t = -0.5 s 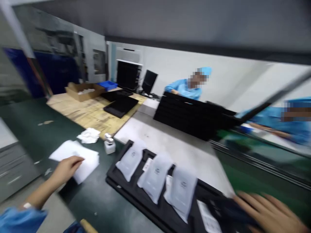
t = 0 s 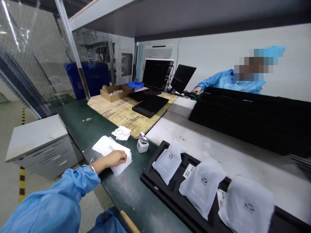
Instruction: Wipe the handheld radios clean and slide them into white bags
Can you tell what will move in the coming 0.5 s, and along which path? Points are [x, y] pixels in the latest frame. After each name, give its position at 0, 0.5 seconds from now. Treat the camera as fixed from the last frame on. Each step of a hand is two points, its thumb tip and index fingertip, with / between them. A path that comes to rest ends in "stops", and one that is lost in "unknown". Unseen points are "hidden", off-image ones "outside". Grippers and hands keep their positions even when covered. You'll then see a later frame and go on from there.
empty white bag: [112, 152] [138, 195]
left hand: [125, 162]/[125, 164] [154, 214]/[154, 219]

